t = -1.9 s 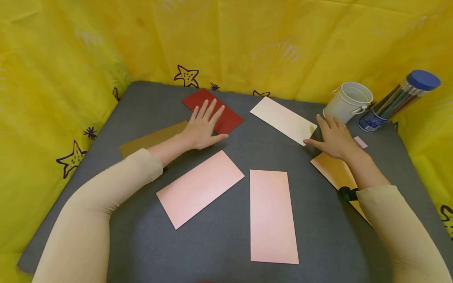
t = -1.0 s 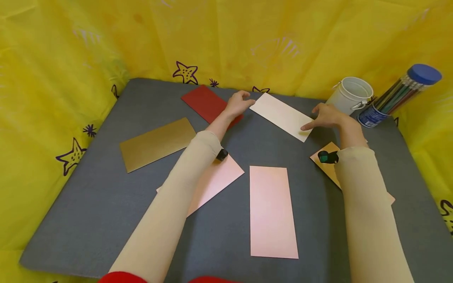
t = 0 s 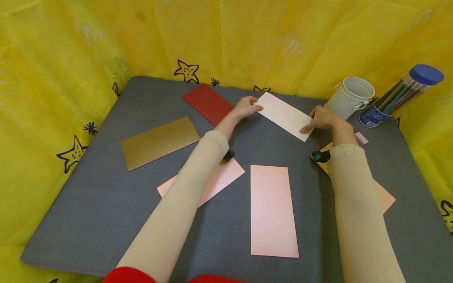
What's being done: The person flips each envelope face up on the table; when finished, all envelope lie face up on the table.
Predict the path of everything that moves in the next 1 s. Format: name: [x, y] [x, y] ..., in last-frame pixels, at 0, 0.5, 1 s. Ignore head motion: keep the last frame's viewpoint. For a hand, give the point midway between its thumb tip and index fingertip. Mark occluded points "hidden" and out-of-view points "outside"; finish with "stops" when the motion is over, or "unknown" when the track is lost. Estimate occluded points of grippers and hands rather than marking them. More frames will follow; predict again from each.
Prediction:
right hand: [305, 124] [309, 119] [312, 112]

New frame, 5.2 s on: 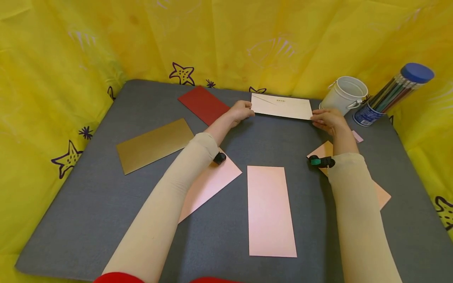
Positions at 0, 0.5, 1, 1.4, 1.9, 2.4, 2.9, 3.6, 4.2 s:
peach envelope: [325, 167] [325, 167] [325, 167] [325, 167] [325, 167] [350, 177] [351, 177] [335, 163] [321, 147]
left hand: [253, 110] [254, 113] [253, 106] [257, 107] [280, 125] [293, 141] [296, 144] [301, 147] [289, 132]
right hand: [309, 114] [310, 113] [311, 111] [317, 118] [326, 133] [330, 150] [330, 147] [307, 132] [314, 123]

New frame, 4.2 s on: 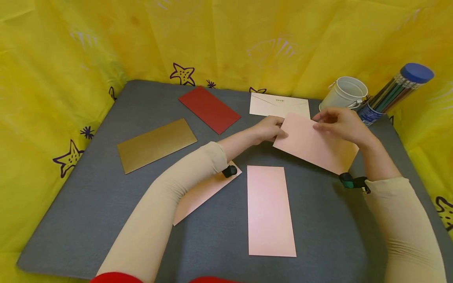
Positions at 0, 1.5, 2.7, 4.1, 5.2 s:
peach envelope: [316, 144] [287, 125] [290, 129] [283, 133] [281, 134]
left hand: [288, 132] [252, 122] [249, 122] [246, 127] [246, 128]
right hand: [314, 123] [328, 132] [326, 134] [314, 137] [313, 136]

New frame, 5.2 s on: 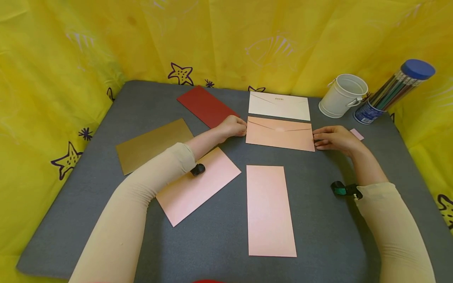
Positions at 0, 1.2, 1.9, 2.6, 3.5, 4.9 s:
pink envelope: [270, 208] [270, 208] [269, 209] [270, 207] [276, 165] [274, 140]
left hand: [244, 128] [265, 166] [261, 175] [260, 172] [250, 141] [238, 128]
right hand: [313, 135] [286, 165] [280, 178] [280, 168] [288, 151] [307, 138]

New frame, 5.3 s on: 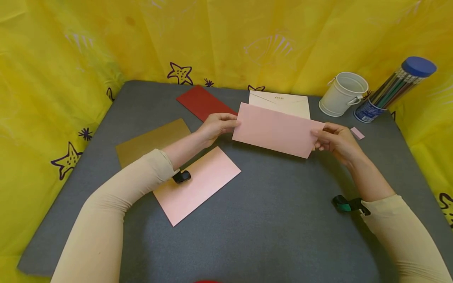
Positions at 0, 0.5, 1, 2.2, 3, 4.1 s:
pink envelope: [277, 130] [282, 127] [277, 128] [271, 167] [268, 150] [285, 166]
left hand: [237, 121] [240, 122] [238, 127] [258, 151] [249, 133] [245, 159]
right hand: [315, 132] [318, 128] [316, 126] [292, 133] [285, 160] [301, 155]

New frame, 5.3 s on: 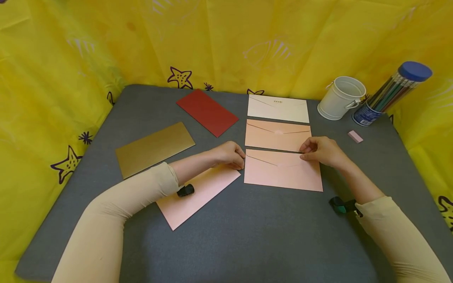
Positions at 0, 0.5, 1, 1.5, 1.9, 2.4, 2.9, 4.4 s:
left hand: [242, 164] [241, 161] [225, 131] [196, 113] [194, 119] [197, 122] [202, 125] [190, 113]
right hand: [300, 154] [298, 152] [280, 138] [254, 125] [240, 117] [234, 113] [229, 117] [241, 110]

